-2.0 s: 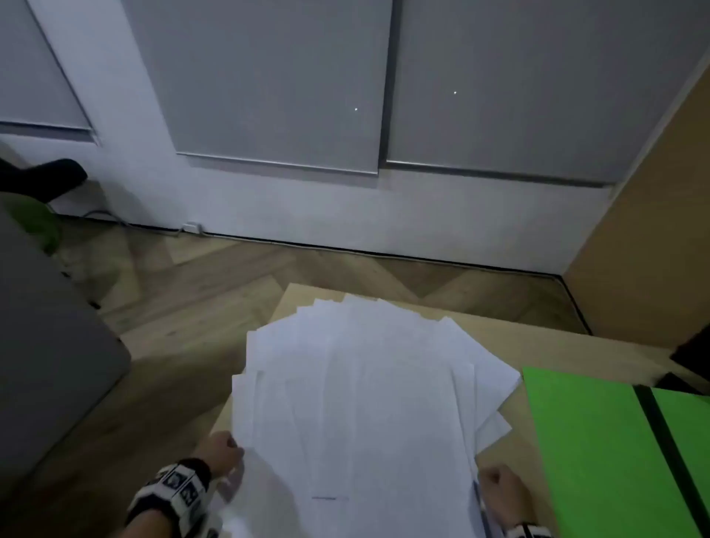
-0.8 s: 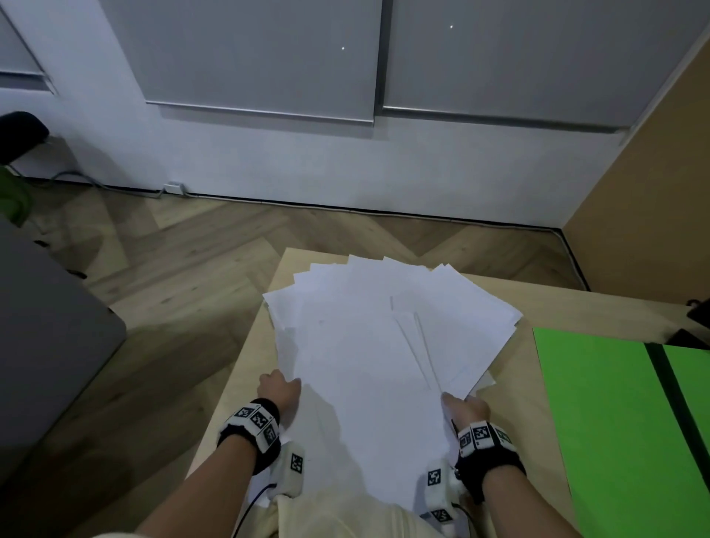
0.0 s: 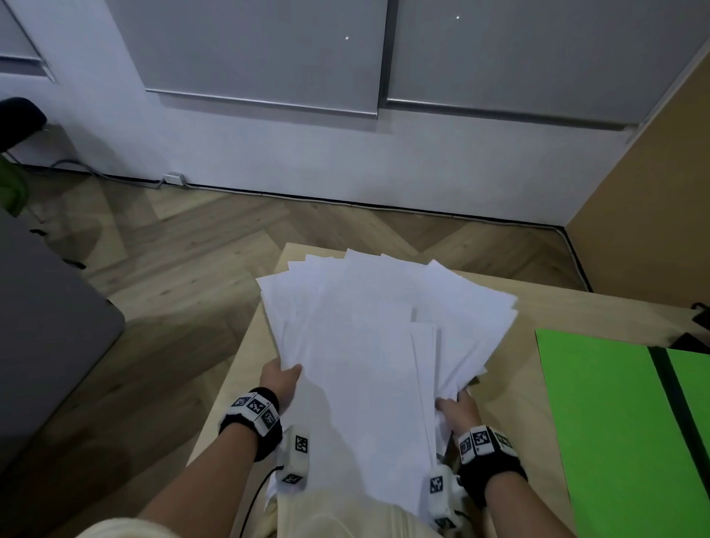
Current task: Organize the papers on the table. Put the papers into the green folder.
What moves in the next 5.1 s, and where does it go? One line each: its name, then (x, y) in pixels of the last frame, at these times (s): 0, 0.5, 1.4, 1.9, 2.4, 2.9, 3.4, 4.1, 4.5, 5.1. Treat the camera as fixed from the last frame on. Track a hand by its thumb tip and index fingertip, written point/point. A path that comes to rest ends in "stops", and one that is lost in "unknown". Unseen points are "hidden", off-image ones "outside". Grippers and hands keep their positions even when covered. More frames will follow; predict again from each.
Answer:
stack of white papers: (366, 372) (365, 374) (363, 368) (390, 320) (425, 204) (416, 296) (424, 312) (423, 297) (416, 319) (420, 310)
left hand: (298, 366)/(294, 365) (317, 366)/(295, 368) (314, 384)/(307, 375) (335, 335)/(333, 321) (363, 283)/(351, 256) (371, 306)/(372, 283) (380, 301)/(386, 275) (361, 244)/(364, 231) (376, 230)/(360, 233) (391, 263)/(381, 247)
right hand: (438, 404)/(443, 395) (409, 406)/(417, 397) (407, 378)/(416, 390) (439, 365)/(431, 350) (472, 289)/(472, 273) (461, 294)/(475, 275) (476, 309)/(501, 294) (485, 288)/(488, 282) (490, 255)/(489, 265) (482, 273)/(487, 272)

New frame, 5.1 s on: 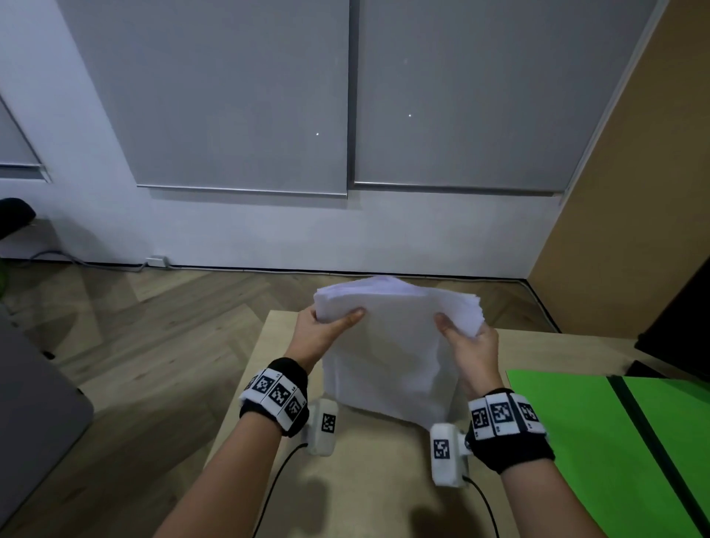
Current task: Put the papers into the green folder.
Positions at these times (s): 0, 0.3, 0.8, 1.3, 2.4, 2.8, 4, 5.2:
stack of white papers: (392, 353) (386, 369) (381, 370) (391, 375) (380, 376) (381, 376) (384, 382) (393, 379)
left hand: (362, 312)/(353, 300) (362, 334)/(357, 320) (358, 327)/(359, 322) (329, 352)/(311, 356) (319, 336)/(314, 341) (320, 334)/(314, 342) (319, 340)/(313, 342) (378, 338)/(375, 337)
right hand: (437, 315)/(440, 313) (455, 301)/(451, 300) (412, 336)/(432, 302) (449, 326)/(466, 338) (451, 355)/(445, 366) (458, 354)/(450, 364) (455, 357)/(452, 365) (422, 322)/(427, 336)

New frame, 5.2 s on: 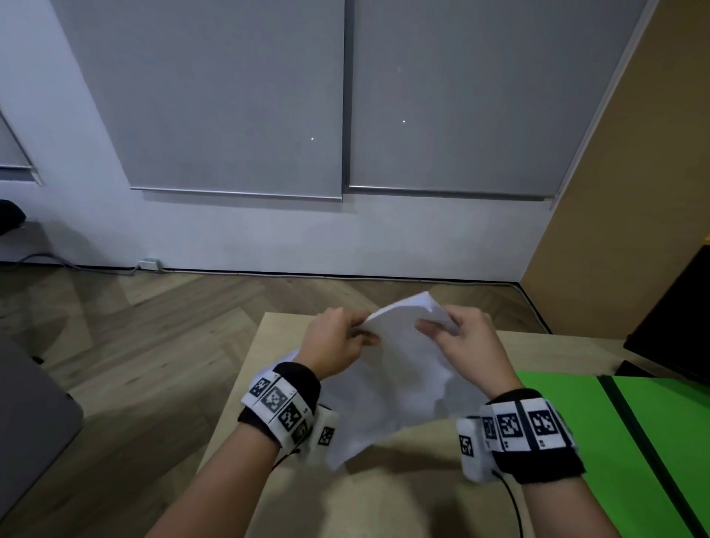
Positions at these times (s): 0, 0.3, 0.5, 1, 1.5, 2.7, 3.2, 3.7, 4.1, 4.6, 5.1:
stack of white papers: (388, 377) (385, 355) (392, 334) (383, 376) (387, 370) (381, 399) (372, 384) (375, 395) (387, 348) (384, 376) (387, 365)
left hand: (373, 337)/(371, 336) (340, 321)/(342, 318) (342, 311)/(344, 308) (359, 335)/(360, 323) (367, 371)/(363, 355) (319, 381)/(316, 375) (301, 369)/(302, 364) (345, 329)/(353, 334) (310, 295)/(307, 291) (356, 352)/(364, 338) (348, 322)/(358, 327)
right hand: (417, 321)/(422, 334) (461, 319)/(458, 315) (448, 310)/(447, 300) (424, 337)/(424, 335) (415, 351)/(419, 348) (434, 340)/(431, 356) (440, 376)/(437, 368) (405, 373)/(416, 386) (437, 340)/(428, 336) (433, 340)/(424, 340) (452, 307)/(428, 306)

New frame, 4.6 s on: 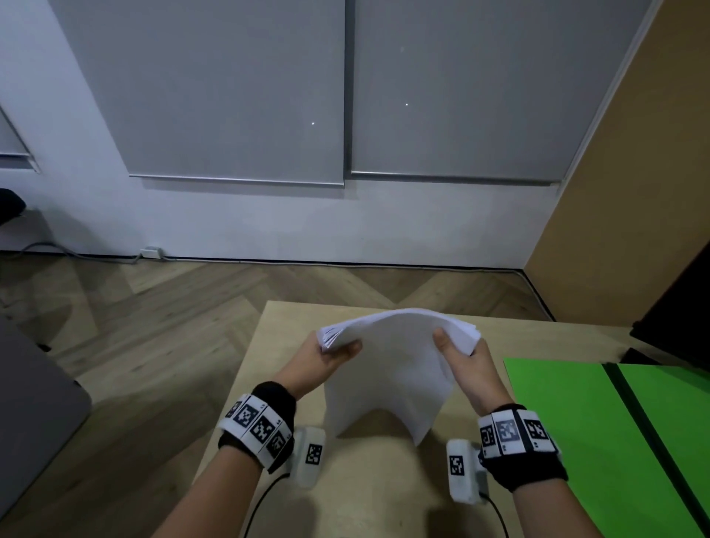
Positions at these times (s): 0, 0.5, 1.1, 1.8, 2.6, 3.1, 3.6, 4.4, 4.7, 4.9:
stack of white papers: (388, 366) (391, 355) (391, 369) (522, 396) (634, 457) (654, 492) (638, 495) (642, 498) (609, 497) (576, 486)
green folder with black spine: (638, 444) (638, 444) (638, 444) (638, 444) (638, 444) (645, 470) (641, 471) (634, 467) (596, 459) (557, 445)
left hand: (360, 342)/(367, 327) (351, 312)/(361, 316) (351, 341)/(351, 350) (486, 372)/(480, 376) (530, 449)/(528, 442) (549, 457)/(549, 458) (558, 449)/(530, 451) (564, 433)/(537, 441) (520, 430)/(493, 436) (471, 430)/(437, 428)
right hand: (439, 330)/(428, 329) (458, 296)/(433, 295) (428, 335)/(427, 334) (536, 409)/(537, 401) (682, 460)/(682, 459) outside (707, 517)/outside (704, 516)/outside (662, 505)/(670, 504) (624, 493)/(633, 488)

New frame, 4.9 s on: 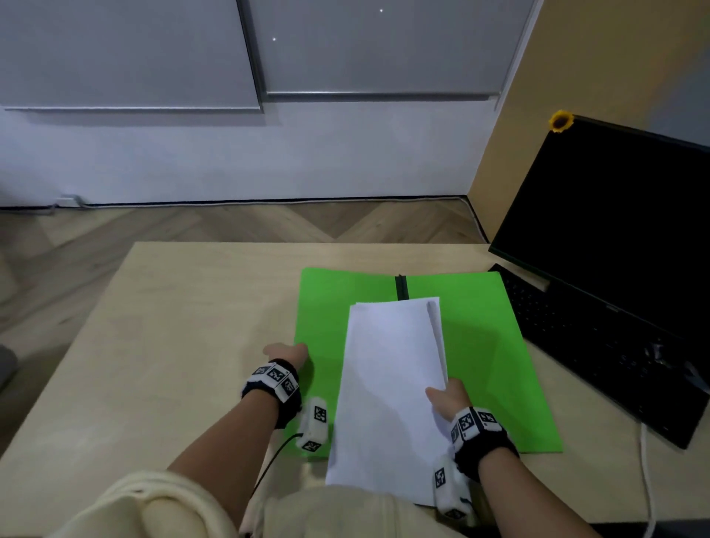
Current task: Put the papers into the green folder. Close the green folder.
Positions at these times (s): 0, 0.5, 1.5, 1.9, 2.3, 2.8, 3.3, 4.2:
stack of white papers: (393, 392) (360, 361) (320, 357) (300, 361) (332, 327) (362, 295) (348, 291) hidden
green folder with black spine: (413, 357) (295, 353) (251, 361) (277, 358) (326, 357) (321, 357) (305, 355) (306, 354)
left hand: (304, 352)/(281, 353) (170, 325)/(174, 306) (161, 312)/(167, 311) (236, 332)/(258, 331) (254, 368)/(253, 366) (263, 371)/(263, 372) (245, 362)/(244, 358) (247, 342)/(249, 330)
right hand: (432, 393)/(450, 388) (395, 351)/(411, 351) (360, 340)/(381, 337) (318, 278)/(317, 289) (388, 360)/(387, 347) (374, 381)/(378, 379) (353, 359)/(360, 352) (361, 347)/(363, 347)

